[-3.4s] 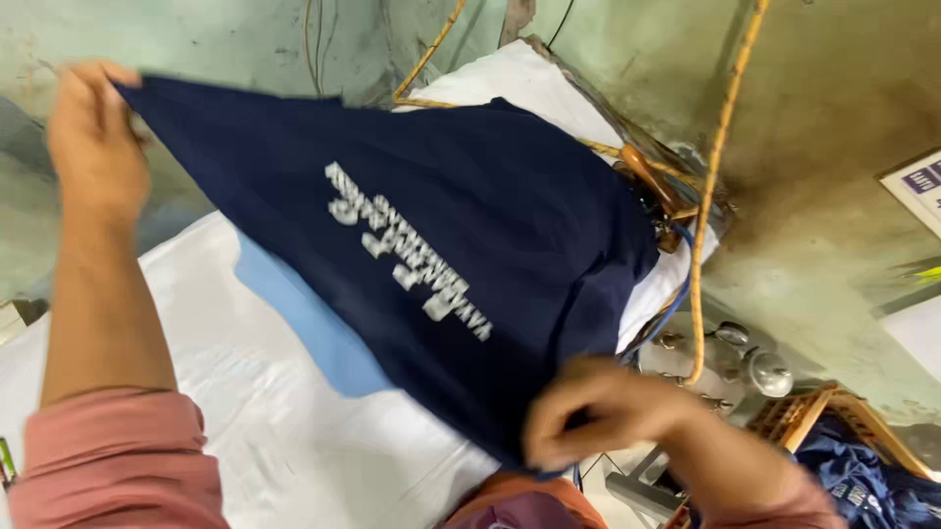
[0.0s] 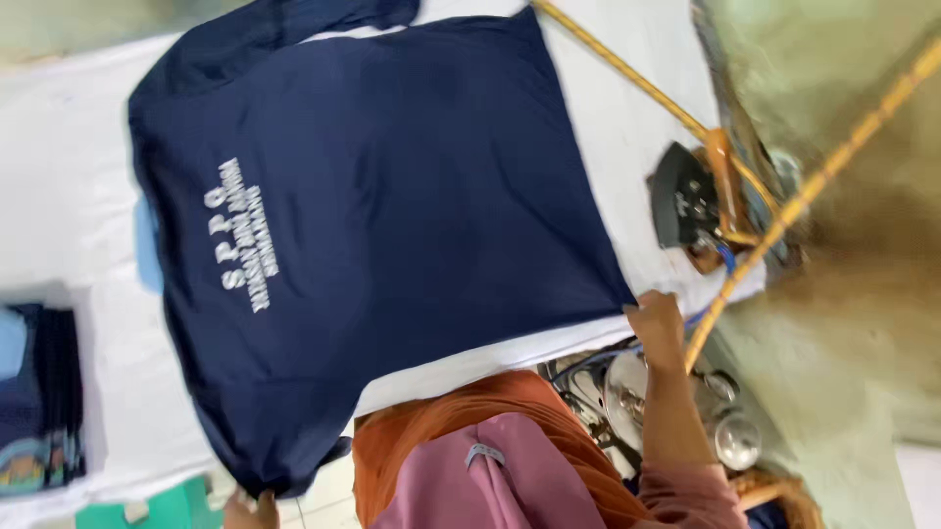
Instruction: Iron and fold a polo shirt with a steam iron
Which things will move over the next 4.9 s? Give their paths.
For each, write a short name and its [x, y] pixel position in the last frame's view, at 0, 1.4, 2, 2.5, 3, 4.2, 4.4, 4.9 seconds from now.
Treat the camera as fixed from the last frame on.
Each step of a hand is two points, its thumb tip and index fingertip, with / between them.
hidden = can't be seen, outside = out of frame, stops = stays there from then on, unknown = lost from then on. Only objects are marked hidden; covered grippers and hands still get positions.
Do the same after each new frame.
navy long-sleeved polo shirt: [375, 206] [338, 177] [342, 179] [338, 181] [349, 186] [377, 194] [381, 201] [357, 173]
right hand: [622, 305]/[636, 302] [453, 180]/[468, 150] [456, 182]/[470, 153] [454, 181]/[469, 152] [455, 179]/[468, 151] [463, 178]/[473, 153] [427, 92]/[429, 84] outside

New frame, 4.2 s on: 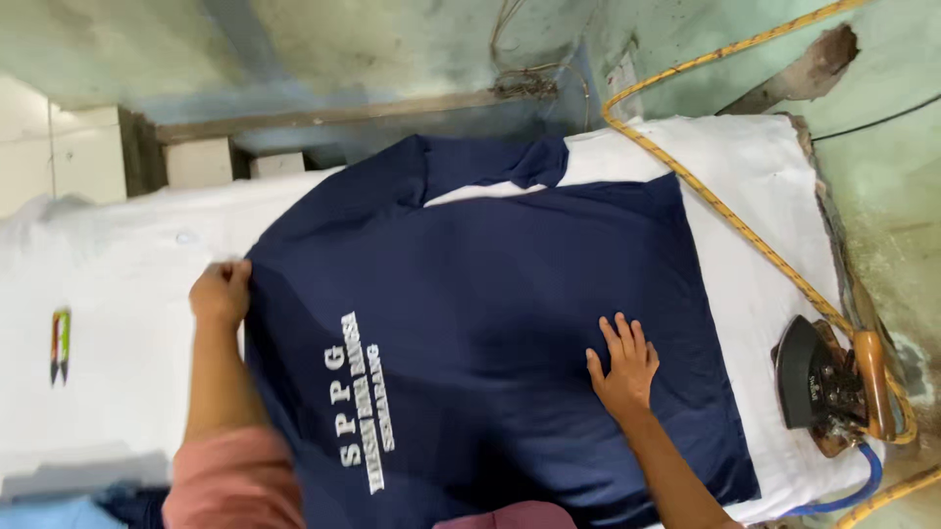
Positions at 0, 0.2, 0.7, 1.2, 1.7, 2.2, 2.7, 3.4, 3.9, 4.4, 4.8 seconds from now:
navy long-sleeved polo shirt: [493, 345] [482, 338] [475, 323] [460, 335] [468, 322] [474, 316] [482, 303] [504, 329] [511, 359] [496, 381] [484, 374]
left hand: [249, 260]/[240, 265] [256, 245]/[250, 249] [265, 247]/[259, 249] [248, 256]/[243, 246] [245, 237]/[239, 246] [271, 218]/[245, 230] [375, 234]/[365, 213] [487, 418]/[457, 376] outside/[577, 486] outside/[611, 528] outside
right hand: [591, 344]/[603, 319] [573, 265]/[575, 257] [435, 108]/[439, 106] [584, 199]/[580, 193] [655, 185]/[666, 190] [668, 171]/[673, 173] [665, 187]/[676, 174] [736, 373]/[744, 360] [739, 475]/[750, 476] [736, 460]/[745, 435] [717, 367]/[729, 346]

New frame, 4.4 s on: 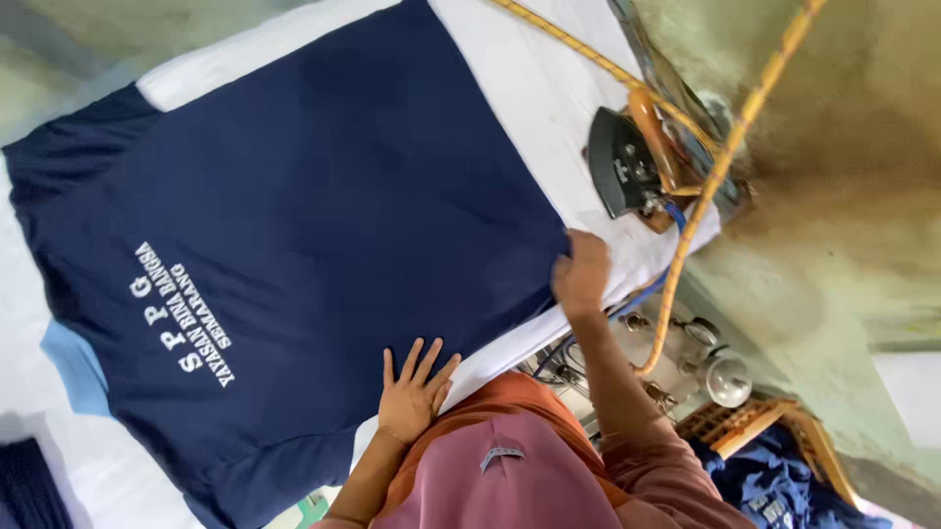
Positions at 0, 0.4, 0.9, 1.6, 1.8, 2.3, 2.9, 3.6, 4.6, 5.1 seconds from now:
navy long-sleeved polo shirt: [294, 257] [290, 257] [299, 255] [310, 260] [308, 255] [303, 256] [308, 249] [306, 258] [323, 262] [336, 255]
left hand: [450, 384]/[457, 354] [450, 383]/[457, 354] [450, 381]/[456, 354] outside outside outside [55, 363]/[98, 369] [155, 338]/[101, 336] outside unknown
right hand: [558, 258]/[561, 233] [532, 182]/[542, 159] [482, 187]/[487, 155] [511, 251]/[526, 216] [507, 254]/[524, 218] [505, 253]/[524, 218] [507, 252]/[526, 217] [517, 249]/[532, 216] [569, 268]/[579, 239] [584, 272]/[609, 275]

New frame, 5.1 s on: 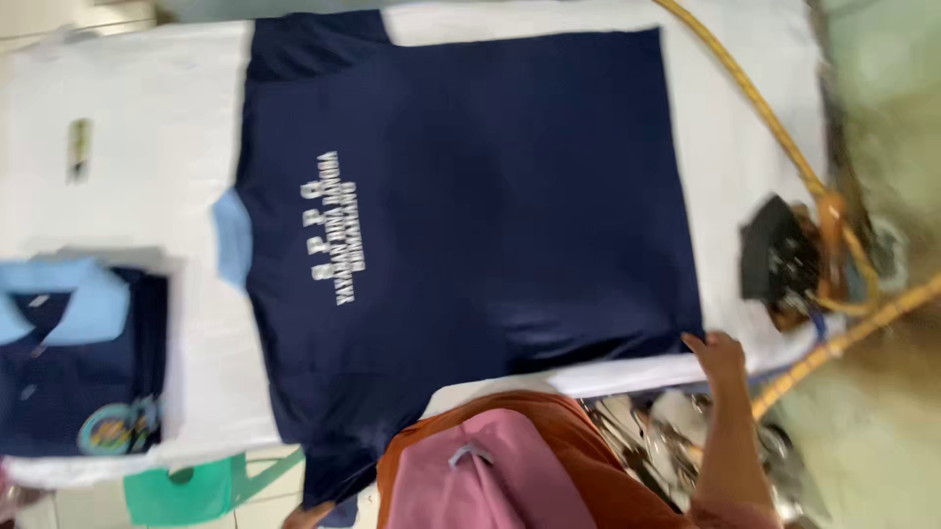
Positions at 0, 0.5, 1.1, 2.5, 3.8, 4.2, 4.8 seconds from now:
navy long-sleeved polo shirt: [456, 220] [449, 203] [444, 166] [417, 173] [448, 167] [462, 151] [464, 161]
right hand: [687, 332]/[710, 345] [723, 291]/[722, 282] [682, 179]/[684, 178] [354, 73]/[349, 67] [580, 234]/[596, 191] [662, 204]/[681, 179] [650, 310]/[653, 308]

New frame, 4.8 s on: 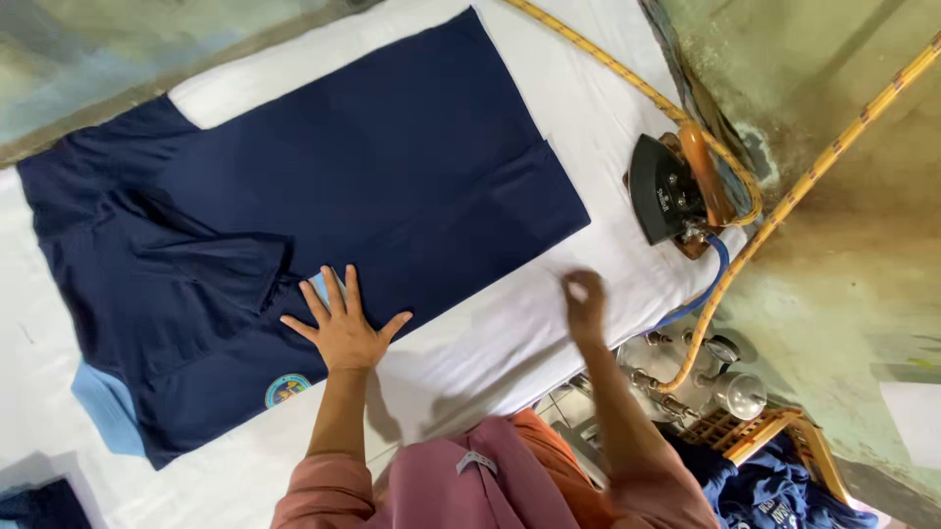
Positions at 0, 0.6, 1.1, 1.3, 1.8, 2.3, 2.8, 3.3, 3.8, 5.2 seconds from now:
navy long-sleeved polo shirt: [309, 235] [288, 247] [267, 241] [239, 255] [215, 271] [197, 294] [174, 303] [185, 296] [237, 248] [288, 249]
left hand: [410, 315]/[351, 265] [319, 330]/[303, 311] [236, 310]/[211, 293] [204, 300]/[187, 286] [85, 359]/[95, 339] [87, 377]/[61, 385] [71, 438]/[77, 405] [189, 364]/[181, 354] [162, 406]/[114, 401] [302, 271]/[272, 241]
right hand: [561, 291]/[563, 288] [459, 290]/[464, 285] [250, 264]/[249, 252] [229, 281]/[219, 270] [206, 339]/[202, 348] [191, 361]/[177, 370] [186, 363]/[167, 362] [229, 367]/[162, 329] outside [486, 182]/[496, 187]

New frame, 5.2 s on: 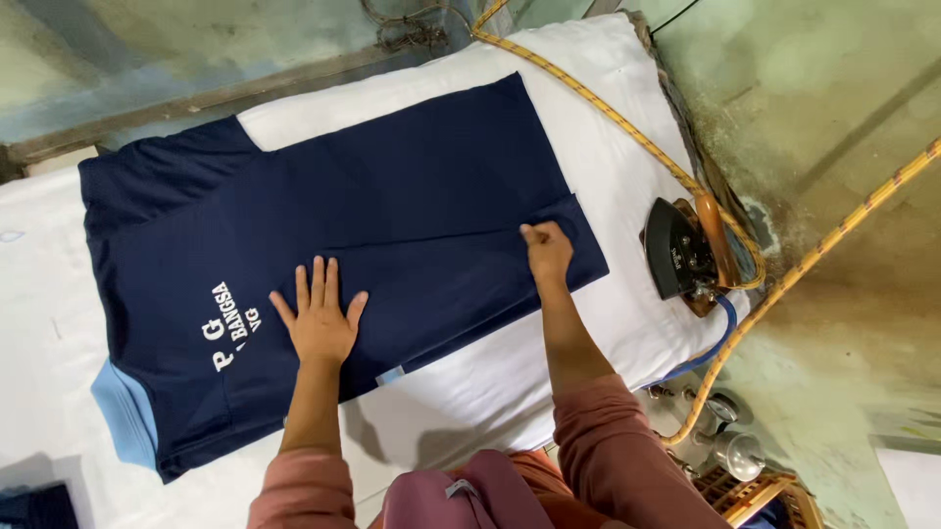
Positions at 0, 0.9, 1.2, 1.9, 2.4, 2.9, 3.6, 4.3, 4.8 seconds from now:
navy long-sleeved polo shirt: [338, 272] [344, 268] [338, 260] [342, 259] [344, 255] [355, 250] [360, 286] [364, 305] [359, 322]
left hand: [357, 294]/[333, 263] [369, 292]/[333, 255] [371, 293]/[333, 256] [192, 398]/[143, 374] [126, 323]/[130, 319] [141, 328]/[138, 311] [142, 332]/[146, 321] [121, 334]/[133, 327] [263, 308]/[250, 285]
right hand: [522, 228]/[530, 234] [524, 249]/[531, 228] [527, 251]/[531, 222] [489, 254]/[499, 219] [444, 124]/[430, 103] [477, 135]/[454, 127] [351, 159]/[352, 155] [366, 397]/[380, 385] [426, 309]/[425, 312]

